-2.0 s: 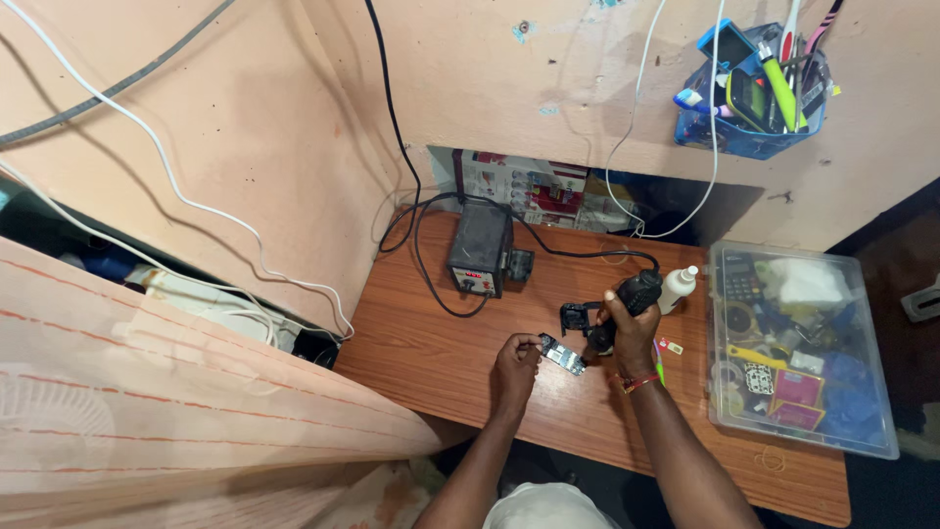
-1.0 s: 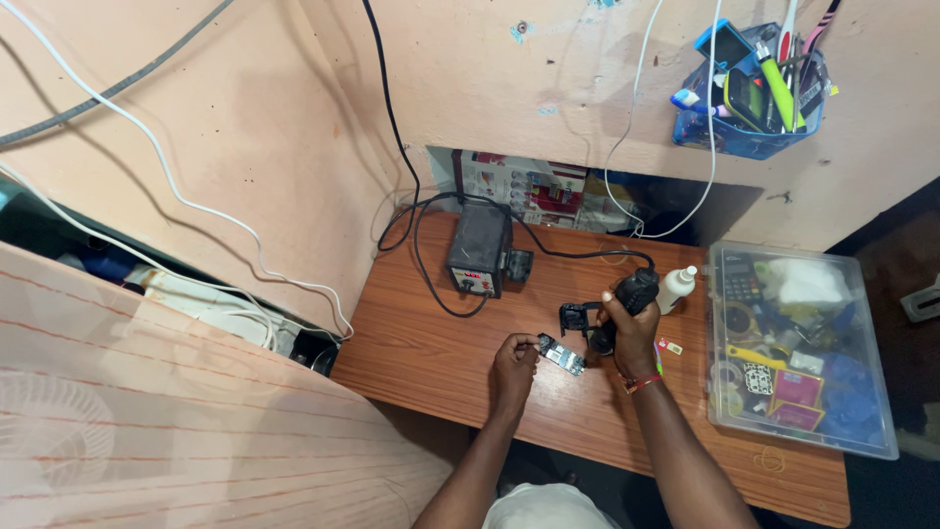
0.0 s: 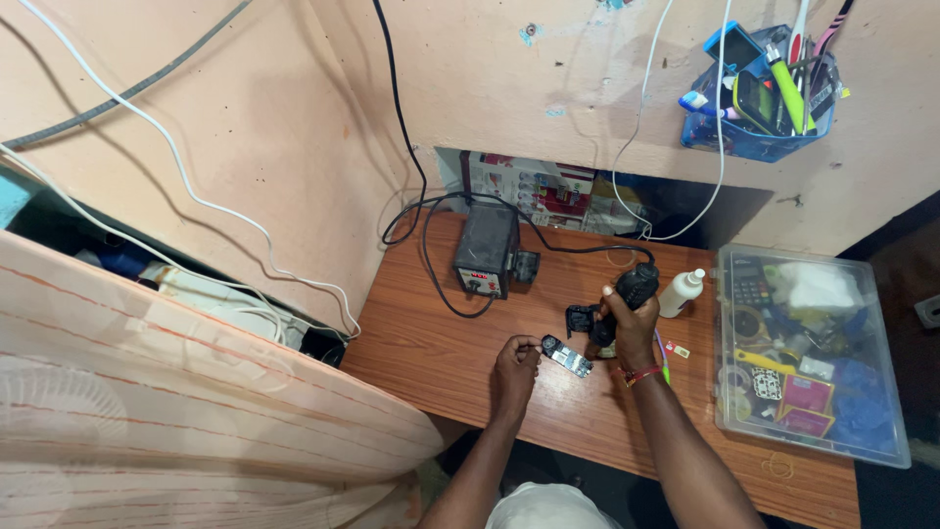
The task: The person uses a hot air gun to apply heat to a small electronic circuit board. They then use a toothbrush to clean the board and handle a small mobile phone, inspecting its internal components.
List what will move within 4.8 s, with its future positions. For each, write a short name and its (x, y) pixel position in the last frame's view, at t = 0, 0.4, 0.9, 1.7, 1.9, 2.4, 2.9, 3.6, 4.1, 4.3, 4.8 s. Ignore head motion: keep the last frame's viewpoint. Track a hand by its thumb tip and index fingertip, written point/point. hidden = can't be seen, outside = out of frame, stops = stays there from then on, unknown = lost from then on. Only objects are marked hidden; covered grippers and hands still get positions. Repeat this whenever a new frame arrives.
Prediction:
black hot air gun: (626, 301) (625, 298) (621, 300) (617, 302) (613, 303) (602, 296) (595, 289) (597, 290) (594, 296) (593, 301) (607, 312)
right hand: (605, 287)/(610, 289) (603, 287)/(609, 286) (600, 291)/(606, 288) (595, 291)/(602, 290) (591, 292)/(598, 289) (581, 289)/(587, 287) (575, 282)/(581, 278) (576, 280)/(582, 277) (574, 288)/(580, 282) (573, 295)/(580, 287) (585, 303)/(592, 298)

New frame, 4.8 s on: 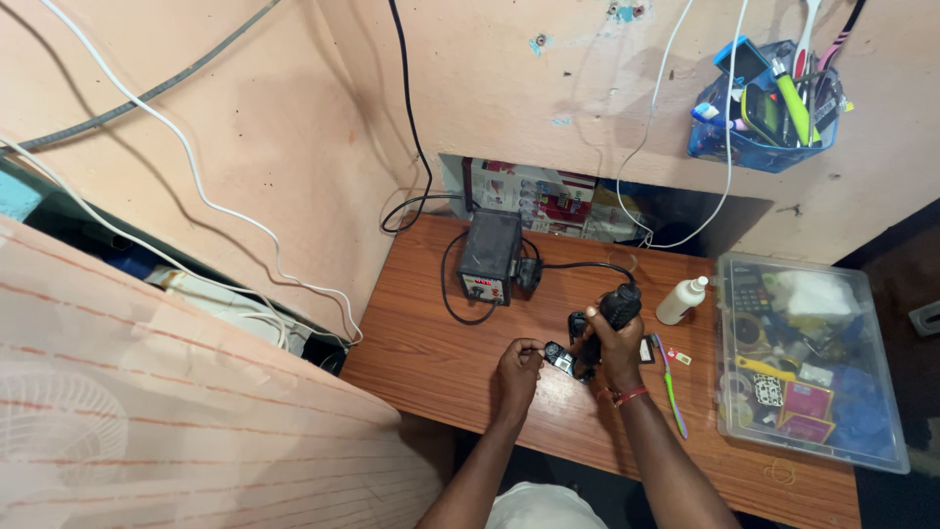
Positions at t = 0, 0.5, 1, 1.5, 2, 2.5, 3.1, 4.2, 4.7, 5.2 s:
black hot air gun: (611, 319) (618, 321) (623, 322) (631, 322) (631, 321) (631, 317) (631, 313) (624, 306) stops
right hand: (590, 310)/(597, 305) (597, 309)/(604, 305) (604, 313)/(611, 305) (608, 311)/(616, 305) (610, 310)/(618, 304) (610, 306)/(618, 298) (611, 301)/(620, 295) (600, 299)/(607, 296) stops

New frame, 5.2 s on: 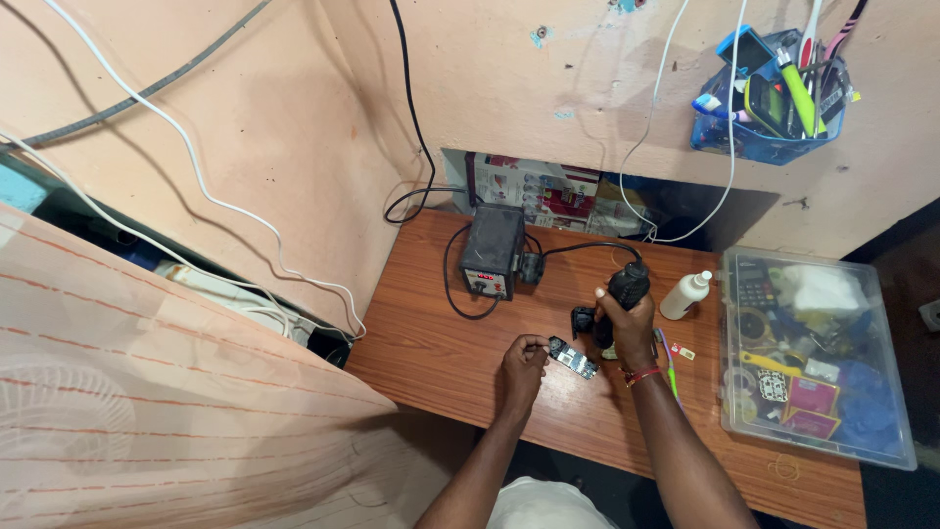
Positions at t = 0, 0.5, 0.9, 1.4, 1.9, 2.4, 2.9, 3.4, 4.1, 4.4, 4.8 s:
black hot air gun: (621, 298) (614, 296) (610, 296) (608, 293) (603, 289) (599, 298) (599, 298) (599, 303) (609, 313) (612, 311) (619, 313)
right hand: (598, 291)/(605, 289) (592, 290)/(599, 282) (590, 286)/(598, 279) (588, 285)/(593, 279) (582, 281)/(588, 274) (578, 291)/(587, 282) (578, 291)/(584, 282) (580, 295)/(585, 287) (589, 305)/(596, 296) (592, 304)/(597, 296) (599, 307)/(605, 297)

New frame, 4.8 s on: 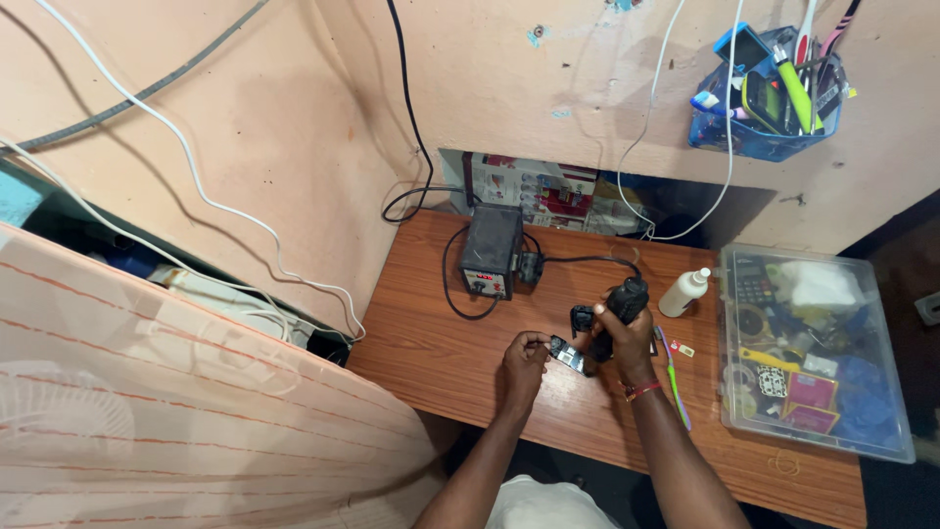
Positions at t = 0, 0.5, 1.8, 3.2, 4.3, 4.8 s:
black hot air gun: (618, 313) (620, 313) (613, 309) (614, 304) (609, 298) (601, 293)
right hand: (598, 307)/(604, 297) (597, 309)/(604, 297) (591, 303)/(599, 291) (591, 296)/(600, 289) (588, 291)/(596, 282) (581, 284)/(589, 277)

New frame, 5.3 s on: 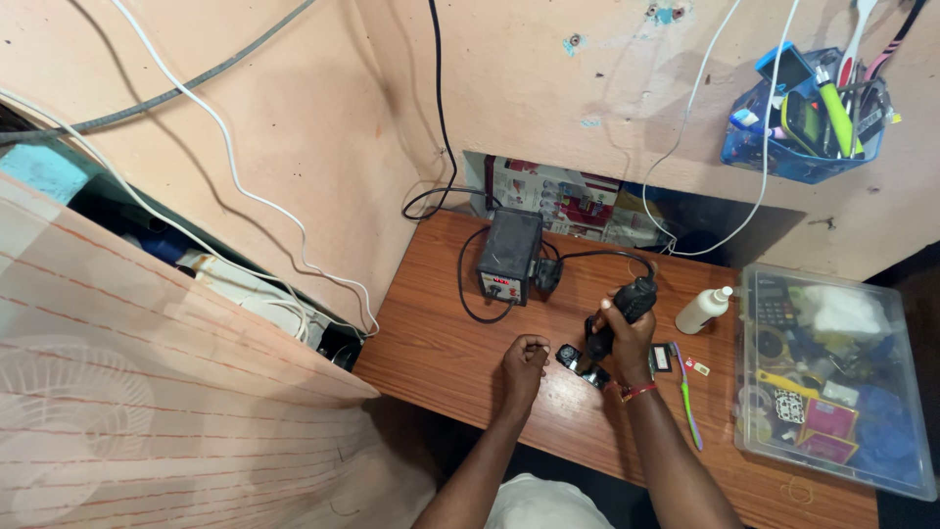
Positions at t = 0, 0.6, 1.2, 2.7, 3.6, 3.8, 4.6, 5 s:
black hot air gun: (623, 312) (629, 317) (635, 319) (647, 321) (646, 323) stops
left hand: (547, 348)/(547, 344) (551, 349)/(550, 346) (555, 352)/(556, 347) (568, 352)/(571, 349) (545, 298)/(530, 282) (533, 272)/(493, 241) (531, 276)/(490, 242) (535, 276)/(498, 240)
right hand: (604, 302)/(610, 295) (610, 305)/(618, 299) (613, 313)/(620, 305) (626, 311)/(635, 304) (625, 315)/(633, 304) (619, 314)/(626, 303) stops

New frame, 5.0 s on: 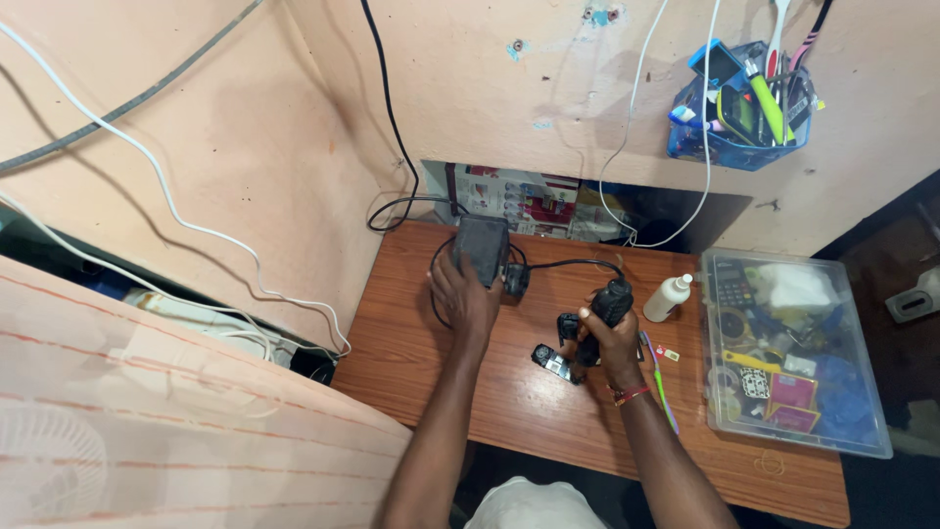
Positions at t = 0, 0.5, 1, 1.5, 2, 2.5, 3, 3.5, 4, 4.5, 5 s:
black hot air gun cord: (566, 263) (567, 260) (561, 278) (567, 281) (568, 282) (564, 275) (559, 272) (557, 273) (556, 273) (553, 270) (546, 267)
left hand: (502, 280)/(462, 249) (529, 267)/(531, 259) (528, 299)/(529, 291) (535, 301)/(535, 293) (538, 301)/(538, 293) (538, 300)/(538, 293) (538, 298)/(536, 293) (536, 297)/(534, 291) (534, 297)/(532, 290) (527, 296)/(525, 288) (517, 293)/(517, 286)

